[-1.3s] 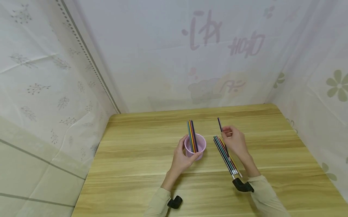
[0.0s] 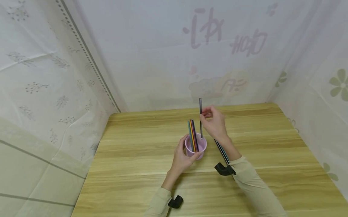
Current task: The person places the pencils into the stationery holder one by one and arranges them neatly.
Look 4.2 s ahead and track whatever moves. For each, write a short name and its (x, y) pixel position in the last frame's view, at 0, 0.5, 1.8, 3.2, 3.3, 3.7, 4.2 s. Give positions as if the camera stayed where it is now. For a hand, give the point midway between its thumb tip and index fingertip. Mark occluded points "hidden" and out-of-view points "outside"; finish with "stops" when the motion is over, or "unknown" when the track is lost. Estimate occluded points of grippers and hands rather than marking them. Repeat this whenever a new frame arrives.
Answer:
dark blue striped pencil: (201, 119) (198, 126) (197, 137) stops
right hand: (198, 114) (195, 121) (206, 130) (224, 147) stops

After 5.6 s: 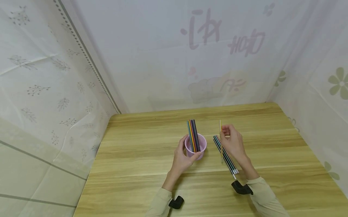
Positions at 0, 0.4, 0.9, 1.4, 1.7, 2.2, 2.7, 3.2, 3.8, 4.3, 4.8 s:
yellow pencil: (221, 142) (218, 133) (215, 123) (203, 125) (196, 129) (190, 134) (189, 136) stops
right hand: (219, 131) (217, 124) (215, 116) (202, 116) (194, 120) (186, 126) (184, 131) (188, 132) (203, 130) (211, 133) (218, 139)

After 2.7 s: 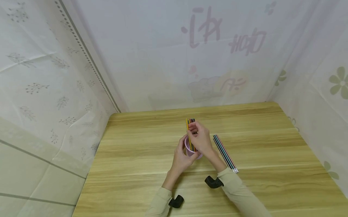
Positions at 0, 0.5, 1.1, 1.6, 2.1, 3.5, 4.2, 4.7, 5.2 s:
red striped pencil: (227, 153) (227, 153) hidden hidden hidden (228, 152) (227, 148) (225, 144) (223, 139)
right hand: (184, 130) (188, 131) (203, 129) (212, 132) (218, 139) (221, 148) (221, 144) (220, 139) (219, 134)

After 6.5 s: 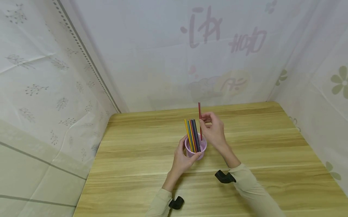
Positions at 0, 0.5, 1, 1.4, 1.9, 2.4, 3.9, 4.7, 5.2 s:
red striped pencil: (201, 122) (197, 130) (196, 134) (194, 136) stops
right hand: (198, 119) (192, 126) (192, 132) (192, 133) (198, 131) (205, 132) (220, 146) (221, 149) (221, 149)

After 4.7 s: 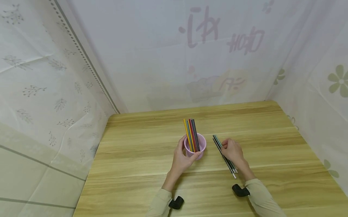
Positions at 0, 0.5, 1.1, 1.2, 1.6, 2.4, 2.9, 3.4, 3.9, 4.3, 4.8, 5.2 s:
teal striped pencil: (227, 154) (227, 154) (227, 147) (226, 146) (222, 140) (211, 123) (199, 122) (194, 131) (193, 135) stops
right hand: (220, 148) (220, 149) (221, 141) (220, 139) (219, 134) (209, 120) (197, 119) (190, 127) (189, 132) (191, 135) (200, 132) (209, 133)

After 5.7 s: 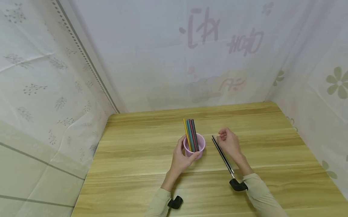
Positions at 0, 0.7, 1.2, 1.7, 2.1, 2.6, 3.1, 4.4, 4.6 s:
black striped pencil: (223, 155) (223, 155) (226, 153) (227, 149) (223, 142) (217, 134) (211, 126) (191, 133) (191, 135)
right hand: (216, 137) (217, 144) (219, 145) (220, 140) (217, 134) (213, 127) (209, 120) (187, 127) (186, 129)

